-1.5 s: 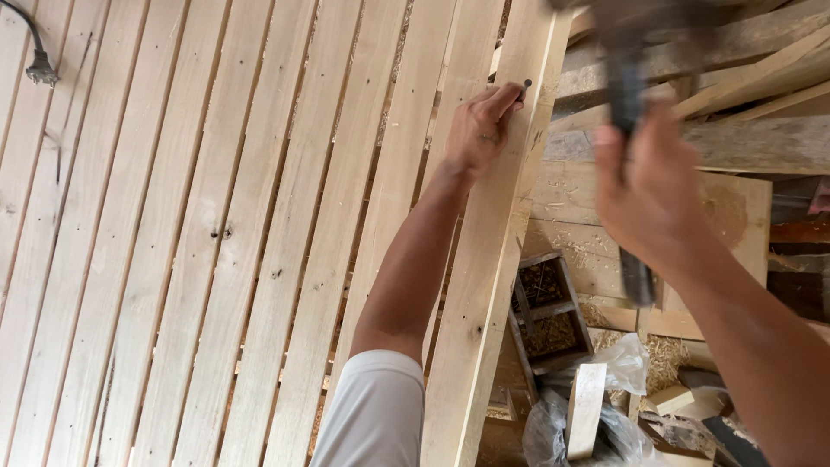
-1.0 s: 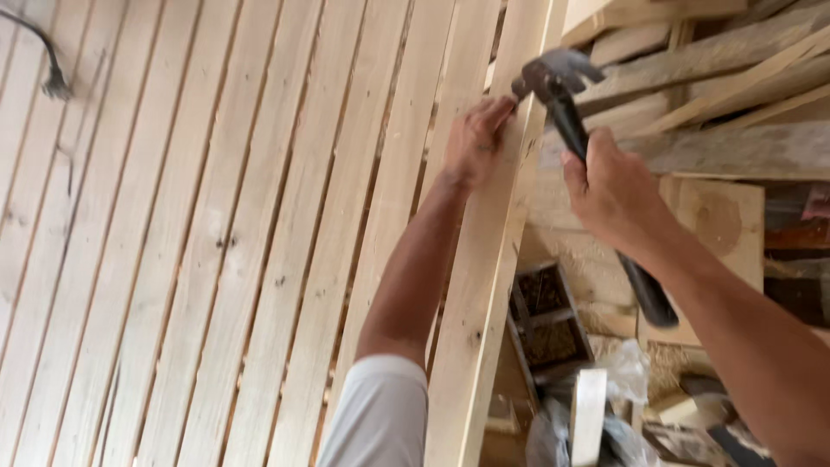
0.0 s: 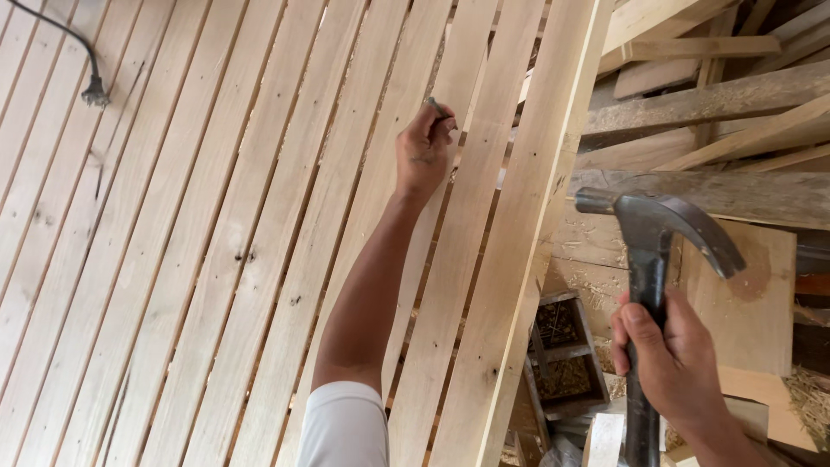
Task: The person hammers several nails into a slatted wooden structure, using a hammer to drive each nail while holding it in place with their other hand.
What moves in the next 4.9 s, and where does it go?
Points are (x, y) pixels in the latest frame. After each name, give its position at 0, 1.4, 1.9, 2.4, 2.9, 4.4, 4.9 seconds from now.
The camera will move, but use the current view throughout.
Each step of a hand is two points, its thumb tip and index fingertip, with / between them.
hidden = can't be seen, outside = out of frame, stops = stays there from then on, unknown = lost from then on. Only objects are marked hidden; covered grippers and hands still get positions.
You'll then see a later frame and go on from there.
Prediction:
claw hammer with black handle: (646, 298) (553, 276) (597, 144) (540, 177) (691, 392) outside outside
large steel nail used as a punch: (438, 113) (481, 119) (486, 123) (487, 128) (429, 116) hidden hidden
left hand: (448, 118)/(450, 119) (480, 125)/(474, 124) (481, 126)/(478, 126) (481, 130)/(480, 130) (458, 126)/(461, 121) outside outside
right hand: (633, 307)/(623, 306) (535, 274)/(538, 283) (552, 160)/(562, 159) (530, 180)/(549, 190) (664, 401)/(666, 403) outside outside

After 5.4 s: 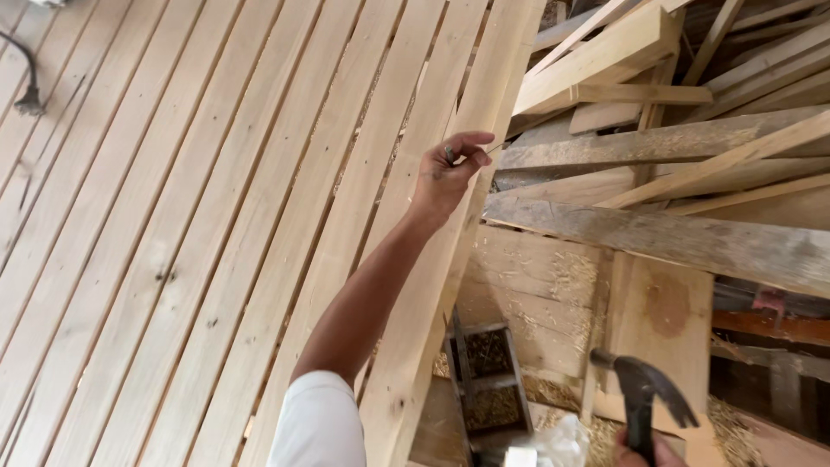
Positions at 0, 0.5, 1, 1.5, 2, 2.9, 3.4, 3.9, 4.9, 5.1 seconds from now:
claw hammer with black handle: (639, 451) (618, 266) (641, 193) (574, 37) (568, 35) (566, 8) (536, 35) (575, 136) (554, 19) outside
large steel nail used as a punch: (449, 156) (451, 55) outside outside outside (457, 118) (458, 111) (481, 27) outside outside
small thin nail: (494, 148) hidden hidden hidden hidden (508, 3) stops
left hand: (482, 160)/(490, 145) (480, 56)/(482, 54) outside (508, 1)/outside outside (451, 115)/(446, 108) (452, 113)/(450, 105) (482, 24)/(483, 18) (461, 8)/(460, 7) (460, 10)/(458, 10)

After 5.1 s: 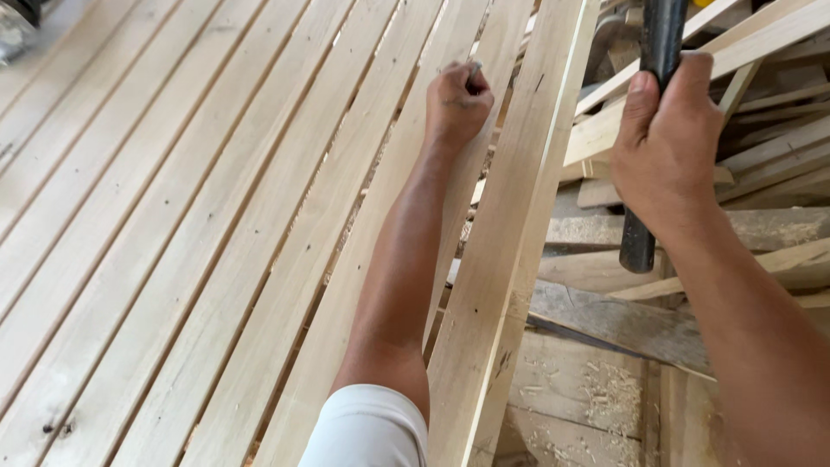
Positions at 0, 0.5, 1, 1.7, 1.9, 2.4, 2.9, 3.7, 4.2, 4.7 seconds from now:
claw hammer with black handle: (658, 78) (596, 125) (597, 121) (603, 129) (659, 87) (592, 129) (611, 144) (668, 110) (765, 78) (700, 86)
large steel nail used as a punch: (472, 77) (466, 70) (464, 82) (446, 67) (441, 55) (438, 61) (476, 38) (544, 56) (547, 56) (555, 53)
left hand: (481, 89)/(479, 89) (479, 88)/(475, 89) (479, 86)/(474, 87) (457, 73)/(462, 64) (444, 64)/(450, 69) (439, 65)/(452, 72) (481, 50)/(481, 56) (539, 67)/(541, 65) (541, 71)/(543, 78) (545, 69)/(546, 73)
right hand: (620, 84)/(633, 96) (585, 114)/(602, 121) (587, 108)/(602, 114) (591, 106)/(607, 118) (611, 90)/(621, 96) (580, 120)/(598, 126) (590, 135)/(603, 149) (644, 103)/(655, 114) (718, 11)/(723, 37) (661, 48)/(675, 46)

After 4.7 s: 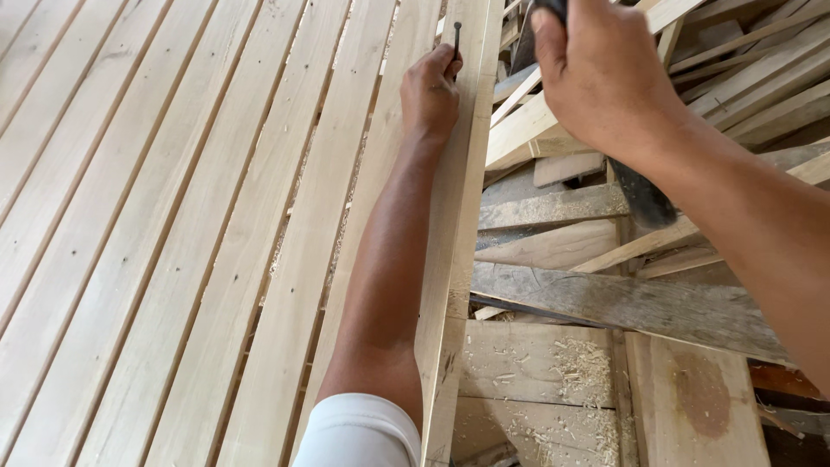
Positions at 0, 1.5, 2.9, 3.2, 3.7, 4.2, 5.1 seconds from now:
claw hammer with black handle: (577, 58) (577, 76) (600, 68) (589, 132) (507, 356) outside outside
large steel nail used as a punch: (456, 42) (447, 44) (454, 43) (431, 45) (400, 242) outside (194, 314)
left hand: (450, 59)/(452, 64) (446, 60)/(453, 61) (444, 61)/(447, 66) (427, 72)/(436, 69) (415, 249)/(408, 259) outside (204, 325)/(204, 322)
right hand: (531, 25)/(547, 22) (543, 42)/(556, 19) (547, 17)/(550, 45) (573, 132)/(577, 153) unknown

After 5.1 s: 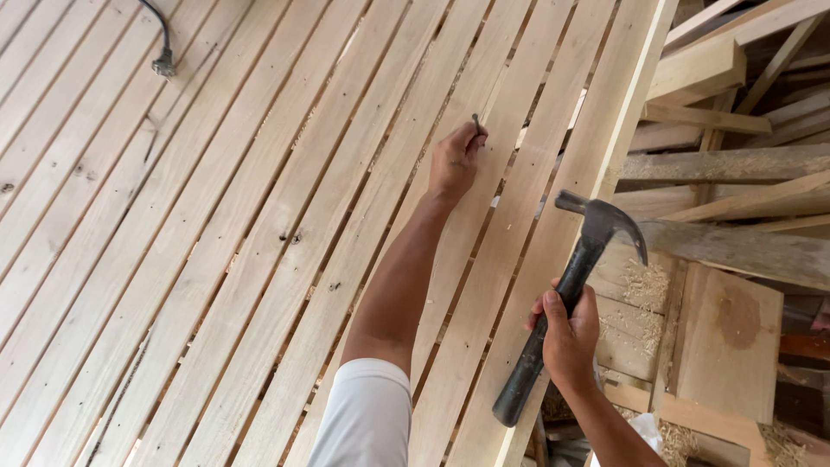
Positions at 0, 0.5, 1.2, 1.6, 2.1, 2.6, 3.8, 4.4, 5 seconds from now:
claw hammer with black handle: (565, 296) (585, 245) (650, 150) (573, 216) (528, 246) (546, 181) (520, 219) (486, 134) (459, 105)
large steel nail used as a punch: (477, 127) (493, 128) (497, 130) (451, 118) (445, 110) (453, 114) (396, 92) (403, 98) (405, 90)
left hand: (480, 136)/(481, 134) (490, 136)/(493, 136) (490, 137)/(494, 136) (457, 130)/(463, 123) (442, 121)/(444, 118) (451, 121)/(450, 119) (394, 107)/(398, 104) (401, 109)/(402, 106) (402, 108)/(403, 104)
right hand: (551, 291)/(553, 284) (577, 242)/(570, 248) (597, 156)/(600, 161) (555, 213)/(560, 228) (516, 245)/(516, 254) (529, 188)/(533, 196) (508, 215)/(509, 229) (472, 142)/(475, 148) (443, 118)/(456, 122)

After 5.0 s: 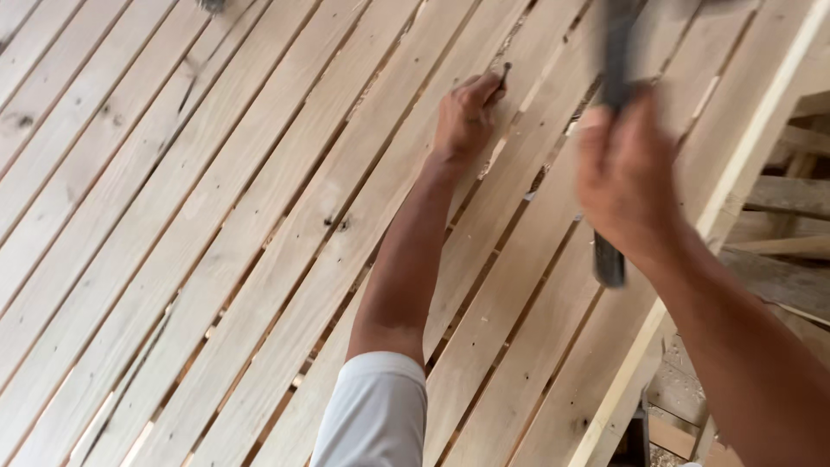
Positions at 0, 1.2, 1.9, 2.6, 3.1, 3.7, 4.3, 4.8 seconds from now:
claw hammer with black handle: (613, 110) (553, 133) (515, 118) (535, 193) (528, 199) (483, 48) (463, 96) (540, 178)
large steel nail used as a punch: (502, 78) (451, 64) (443, 80) (370, 38) (403, 43) (406, 40) (402, 55) (350, 35)
left hand: (493, 99)/(495, 94) (442, 80)/(450, 75) (441, 77)/(447, 76) (387, 50)/(390, 54) (406, 58)/(406, 57) (401, 59)/(406, 57) (398, 62)/(403, 59) (364, 40)/(371, 44)
right hand: (588, 124)/(599, 131) (532, 139)/(541, 147) (496, 111)/(523, 126) (532, 175)/(525, 189) (519, 179)/(516, 192) (456, 57)/(475, 61) (444, 88)/(467, 100) (528, 158)/(526, 168)

